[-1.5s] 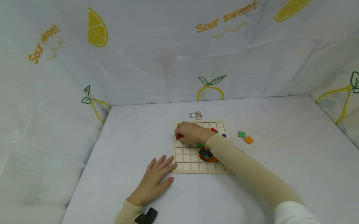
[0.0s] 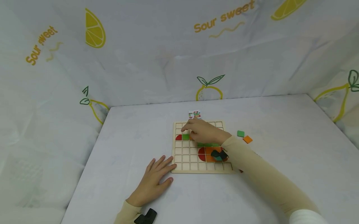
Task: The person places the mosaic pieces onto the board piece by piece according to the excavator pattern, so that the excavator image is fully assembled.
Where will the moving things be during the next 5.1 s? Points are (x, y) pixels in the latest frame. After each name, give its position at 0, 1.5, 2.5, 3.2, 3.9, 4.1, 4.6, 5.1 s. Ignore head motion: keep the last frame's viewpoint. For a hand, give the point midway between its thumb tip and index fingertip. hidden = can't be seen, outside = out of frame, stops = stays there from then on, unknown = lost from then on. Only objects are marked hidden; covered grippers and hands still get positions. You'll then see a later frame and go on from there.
green square tile: (241, 134) (241, 133) (239, 135) (228, 132) (191, 130) (184, 133) (178, 144) (178, 144)
right hand: (191, 133) (243, 134) (244, 139) (232, 135) (195, 132) (188, 135) (183, 144) (183, 145)

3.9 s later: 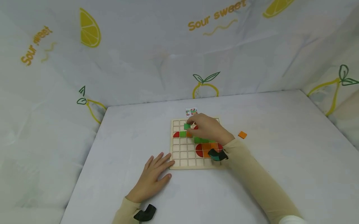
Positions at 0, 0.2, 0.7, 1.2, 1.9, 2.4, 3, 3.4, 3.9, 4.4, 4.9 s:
green square tile: (187, 126) (181, 130) (176, 141) stops
orange square tile: (242, 135) (242, 135) (242, 135) (242, 135) (242, 135) (242, 135) (242, 135) (242, 135) (242, 135) (241, 134) (216, 127)
right hand: (192, 129) (185, 132) (180, 141) (180, 142) (180, 143) (182, 138) (199, 118) (240, 120) (248, 136) (244, 137) (219, 129)

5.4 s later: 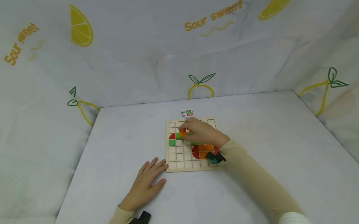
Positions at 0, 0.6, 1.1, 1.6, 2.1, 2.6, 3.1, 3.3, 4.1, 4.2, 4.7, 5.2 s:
orange square tile: (183, 133) (172, 143) (172, 148) stops
red quarter-circle tile: (227, 149) (227, 149) (227, 149) (227, 149) (227, 149) (227, 149) (227, 149) (227, 149) (228, 143) (225, 140) (197, 140) (175, 149)
right hand: (185, 135) (174, 145) (174, 149) (174, 151) (188, 140) (219, 137) (232, 145) (232, 149) (231, 147) (228, 144) (200, 143) (177, 153)

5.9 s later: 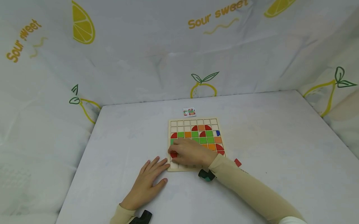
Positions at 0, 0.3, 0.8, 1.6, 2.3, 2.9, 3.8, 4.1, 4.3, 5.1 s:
red quarter-circle tile: (238, 162) (238, 162) (238, 162) (238, 162) (238, 162) (238, 162) (238, 161) (230, 150) (219, 147) (182, 154)
right hand: (174, 158) (175, 159) (175, 160) (203, 152) (237, 153) (239, 165) (240, 165) (232, 155) (220, 150) (185, 158)

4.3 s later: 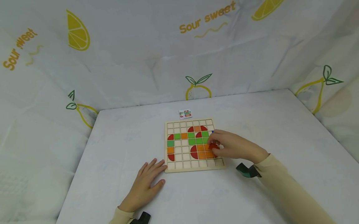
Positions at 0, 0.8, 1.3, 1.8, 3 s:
red quarter-circle tile: (214, 146) (179, 154) stops
right hand: (216, 149) (181, 159) (179, 158) (174, 159) (197, 150)

